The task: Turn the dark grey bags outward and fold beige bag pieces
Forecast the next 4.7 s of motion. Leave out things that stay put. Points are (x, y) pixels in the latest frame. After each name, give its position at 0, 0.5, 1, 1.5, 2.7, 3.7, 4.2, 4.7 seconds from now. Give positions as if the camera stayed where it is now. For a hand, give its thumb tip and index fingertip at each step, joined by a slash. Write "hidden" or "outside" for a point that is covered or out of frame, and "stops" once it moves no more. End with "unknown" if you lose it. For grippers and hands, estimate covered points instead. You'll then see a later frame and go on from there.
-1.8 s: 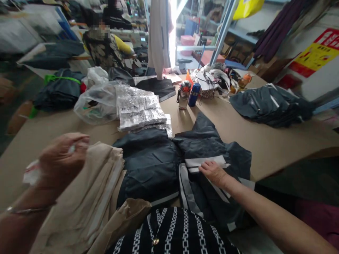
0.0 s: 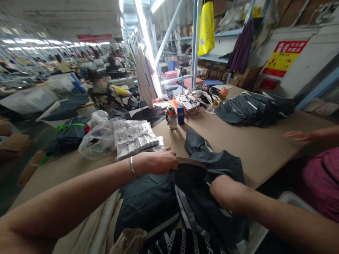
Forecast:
dark grey bag: (193, 187) (207, 167) (229, 162) (251, 157) (251, 157) (251, 157) hidden hidden
dark grey bag: hidden hidden hidden (222, 185) (207, 182) (226, 197) (226, 189) (246, 155)
left hand: (171, 170)/(173, 171) (188, 138)/(188, 140) (212, 133)/(208, 131) (195, 172)/(194, 174) (205, 162)/(202, 168) (195, 160)/(200, 158) (209, 146)/(210, 149) (200, 156)/(201, 155)

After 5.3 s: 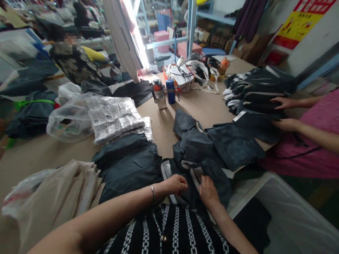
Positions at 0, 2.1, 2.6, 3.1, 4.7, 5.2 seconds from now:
dark grey bag: (211, 182) (191, 178) (203, 143) (231, 137) (241, 145) (241, 145)
dark grey bag: hidden hidden (202, 184) (202, 184) (194, 172) (195, 174)
left hand: (187, 188)/(187, 190) (165, 138)/(167, 140) (190, 129)/(190, 128) (187, 140)/(184, 140) (171, 179)/(183, 172) (168, 148)/(174, 151)

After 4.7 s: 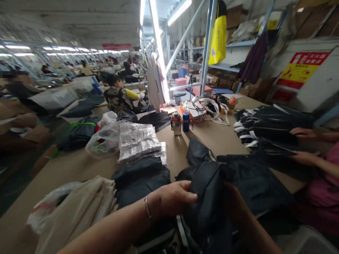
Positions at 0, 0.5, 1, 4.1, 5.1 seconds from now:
dark grey bag: (209, 201) (210, 204) (220, 181) hidden hidden
dark grey bag: hidden hidden hidden (235, 175) (255, 185)
dark grey bag: hidden hidden hidden (203, 223) (202, 212)
left hand: (192, 201)/(201, 198) (186, 174)/(191, 177) (215, 146)/(213, 141) (213, 152)/(211, 148) (178, 207)/(179, 205)
right hand: (218, 182)/(208, 183) (223, 204)/(228, 210) (243, 158)/(238, 155) (258, 156)/(254, 149) (190, 215)/(191, 211)

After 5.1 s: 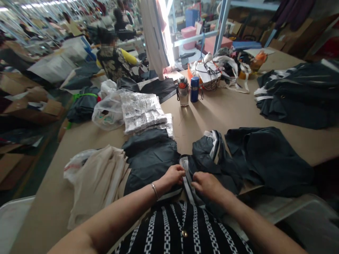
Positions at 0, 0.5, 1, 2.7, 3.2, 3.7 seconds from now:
dark grey bag: (209, 183) (207, 189) (186, 199) outside (305, 138) (276, 143)
dark grey bag: hidden hidden hidden hidden (229, 169) (220, 166)
left hand: (185, 174)/(185, 173) (185, 185)/(182, 185) (188, 175)/(185, 168) (244, 141)/(249, 144) (224, 127)/(220, 124) (218, 154)/(214, 155)
right hand: (195, 181)/(197, 178) (184, 193)/(186, 185) (193, 180)/(188, 176) (303, 162)/(285, 168) outside (313, 129)/(307, 126)

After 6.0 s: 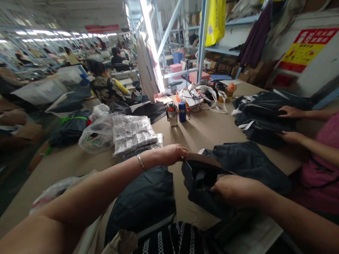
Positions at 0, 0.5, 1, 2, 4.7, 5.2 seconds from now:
dark grey bag: (207, 187) (205, 170) (260, 153) (252, 168) hidden hidden
dark grey bag: (193, 166) (193, 166) (193, 166) (191, 164) (258, 165) (238, 166)
left hand: (182, 161)/(185, 165) (202, 155)/(201, 155) (197, 155)/(197, 155) (178, 159)/(181, 159) (200, 158)/(196, 157) (146, 219)/(146, 221)
right hand: (214, 191)/(219, 193) (216, 166)/(219, 167) (290, 145)/(292, 141) (196, 162)/(198, 164) (282, 149)/(278, 142) unknown

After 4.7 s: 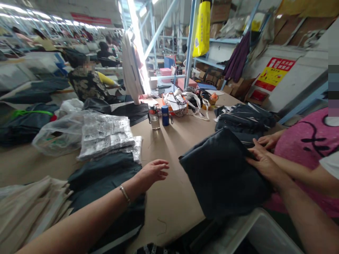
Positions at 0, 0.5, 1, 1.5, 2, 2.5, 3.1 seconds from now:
dark grey bag: (225, 173) (212, 173) stops
dark grey bag: (109, 190) (109, 190) (109, 190) (109, 190) (108, 199) (107, 204) (91, 219)
left hand: (170, 165)/(168, 164) (98, 237)/(100, 239) outside outside outside/(44, 247) (47, 253)/(60, 245) (70, 231)/(82, 212)

